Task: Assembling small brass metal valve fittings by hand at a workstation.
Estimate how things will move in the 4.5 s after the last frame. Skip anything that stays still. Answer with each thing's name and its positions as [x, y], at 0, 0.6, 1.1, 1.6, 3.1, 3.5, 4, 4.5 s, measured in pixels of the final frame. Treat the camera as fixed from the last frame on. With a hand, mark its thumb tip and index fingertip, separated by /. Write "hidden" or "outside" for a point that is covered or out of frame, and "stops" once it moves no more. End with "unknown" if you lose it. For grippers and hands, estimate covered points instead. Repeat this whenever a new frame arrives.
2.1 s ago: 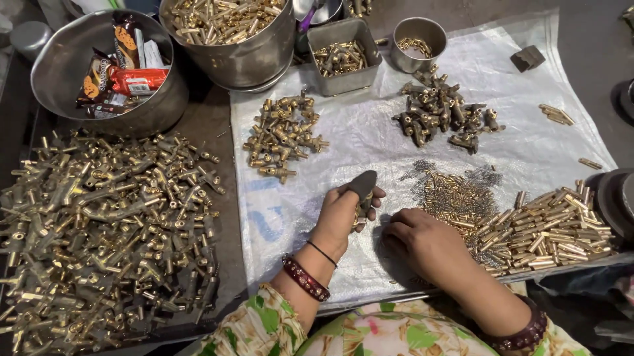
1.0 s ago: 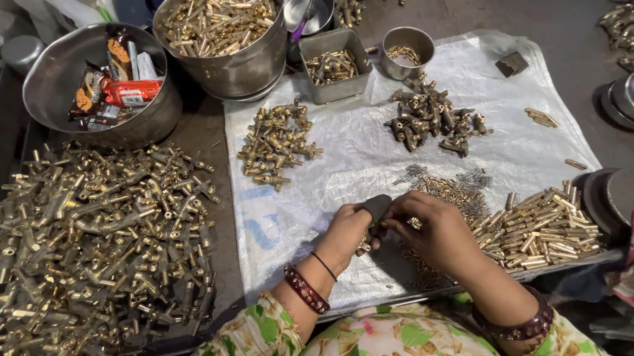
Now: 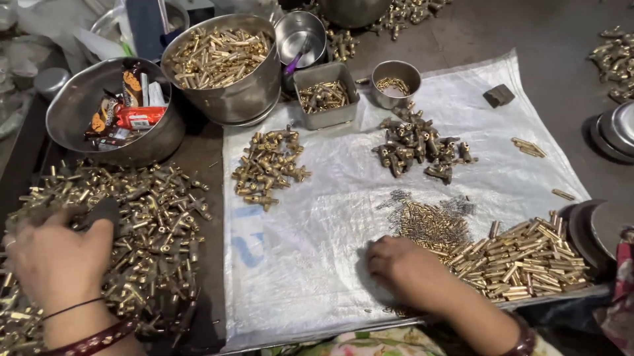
pile of dark brass valve bodies: [420, 144] [418, 139] [391, 156] [387, 163] stops
handful of brass valve fittings: hidden hidden hidden hidden hidden [350, 210] [354, 208] [376, 227]
left hand: [101, 218]/[69, 216] [386, 151]/[365, 137] [365, 141]/[353, 126] [362, 154]/[361, 142] [374, 231]/[373, 207] [366, 217]/[369, 203] [360, 224]/[360, 204] [375, 243]/[383, 226]
right hand: [377, 278]/[373, 271] [442, 128]/[440, 122] [411, 111]/[418, 99] [423, 149]/[402, 152] [421, 188]/[423, 169] [398, 257]/[385, 242] [395, 243]/[386, 231] [407, 225]/[401, 203]

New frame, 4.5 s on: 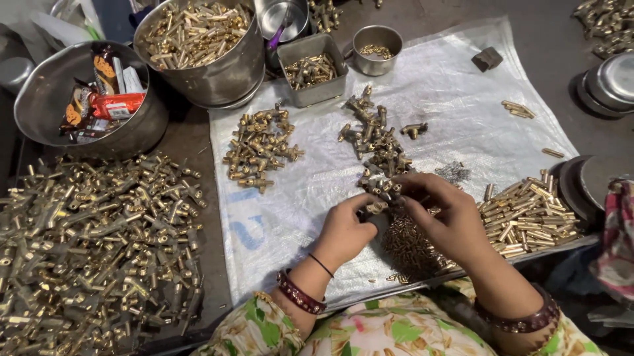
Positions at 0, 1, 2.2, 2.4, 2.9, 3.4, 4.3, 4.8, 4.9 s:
handful of brass valve fittings: [374, 208] [368, 203] [386, 226] [379, 235] [362, 214] [364, 213] [368, 226] [359, 210] [360, 211]
left hand: [374, 224]/[382, 206] [376, 216]/[380, 199] [403, 243]/[407, 233] [387, 219]/[396, 229] [361, 185]/[375, 216] [362, 189]/[375, 218] [368, 200]/[379, 219] [350, 201]/[365, 195] [356, 206]/[367, 194]
right hand: [406, 203]/[399, 180] [485, 192]/[500, 183] [404, 221]/[402, 212] [399, 229]/[397, 216] [393, 232]/[383, 218] [392, 227]/[393, 209] [385, 226]/[389, 216] [379, 203]/[380, 186] [376, 200]/[378, 185]

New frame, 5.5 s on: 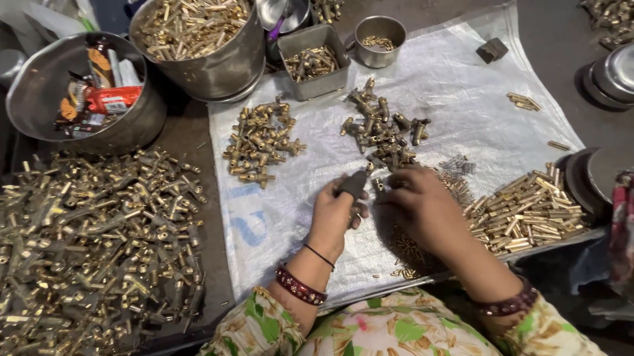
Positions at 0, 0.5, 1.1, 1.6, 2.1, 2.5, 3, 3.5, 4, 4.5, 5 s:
handful of brass valve fittings: [356, 206] [358, 194] [370, 212] [375, 206] [370, 206] [376, 220] [370, 207] [359, 196] [365, 198] [377, 206] [391, 219]
single brass valve body: hidden hidden [391, 186] [393, 199] [394, 194] [521, 121] stops
left hand: [356, 181]/[359, 183] [367, 199]/[371, 187] [383, 213]/[388, 204] [381, 219]/[391, 204] [385, 221]/[386, 209] [381, 232]/[387, 208] [376, 224]/[383, 203] [373, 205]/[370, 189] [377, 208]/[383, 194] [384, 220]/[384, 201] [391, 237]/[400, 224]
right hand: [394, 208]/[390, 194] [387, 212]/[387, 197] [407, 198]/[402, 185] [411, 205]/[406, 191] [413, 203]/[412, 188] [389, 217]/[388, 208] [400, 215]/[394, 204] [431, 201]/[429, 192] [461, 194]/[470, 181] [452, 184]/[445, 176] [412, 208]/[405, 204]

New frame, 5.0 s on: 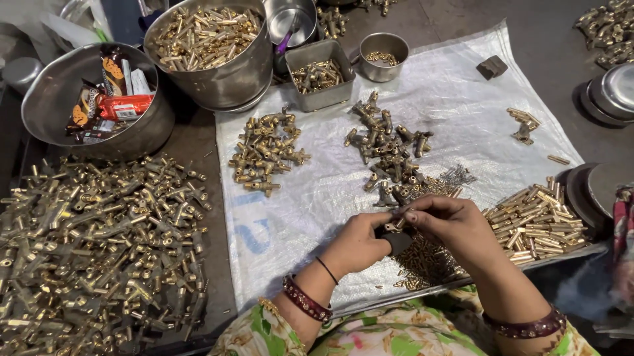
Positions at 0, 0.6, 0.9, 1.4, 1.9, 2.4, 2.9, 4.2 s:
handful of brass valve fittings: [393, 226] [374, 226] [370, 221] [370, 219] [373, 226] [372, 225] [373, 226] [367, 219]
left hand: [393, 245]/[403, 231] [378, 200]/[389, 223] [368, 190]/[389, 222] [366, 189]/[387, 211] [373, 202]/[386, 214] [370, 198]/[386, 212] [371, 199]/[380, 213] [365, 187]/[379, 213]
right hand: [414, 216]/[407, 212] [418, 209]/[414, 197] [391, 229]/[388, 219] [406, 211]/[402, 199] [391, 222]/[391, 210] [390, 227]/[393, 209] [390, 224]/[393, 211] [383, 123]/[377, 111]

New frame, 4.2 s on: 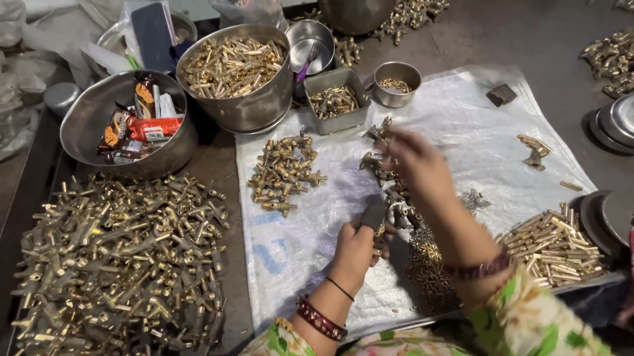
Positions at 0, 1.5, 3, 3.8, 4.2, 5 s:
handful of brass valve fittings: [379, 238] [379, 241] [385, 243] [359, 217] [365, 216] [376, 229]
left hand: [377, 207]/[391, 232] [374, 209]/[391, 233] [384, 235]/[399, 232] [363, 222]/[368, 207] [368, 226]/[375, 211] [390, 239]/[394, 216]
right hand: [395, 146]/[388, 133] [395, 303]/[391, 288] [428, 206]/[432, 195] [392, 217]/[391, 207] [393, 215]/[389, 203] [403, 219]/[399, 204]

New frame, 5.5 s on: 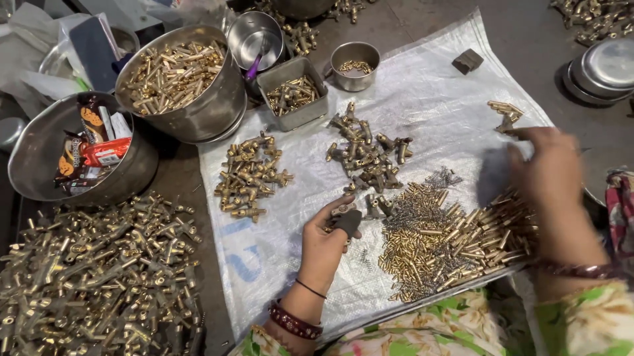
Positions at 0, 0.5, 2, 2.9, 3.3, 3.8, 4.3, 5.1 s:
handful of brass valve fittings: [339, 220] [352, 236] [344, 235] [350, 243] [351, 243] [338, 233] hidden hidden
single brass valve body: [382, 143] [399, 94] [410, 157] stops
single brass valve body: hidden hidden hidden hidden hidden hidden [369, 205] [334, 217]
left hand: [355, 217]/[354, 199] [361, 236]/[371, 222] [341, 202]/[359, 224] [348, 219]/[362, 227] [348, 216]/[361, 228] [324, 200]/[354, 221] [134, 287]/[107, 272] [345, 227]/[342, 207]
right hand: [509, 149]/[516, 138] [470, 158]/[470, 145] [392, 244]/[378, 235] [366, 237]/[365, 224] [367, 238]/[368, 228] [370, 221]/[366, 205] [370, 227]/[364, 213] [369, 257]/[366, 244]

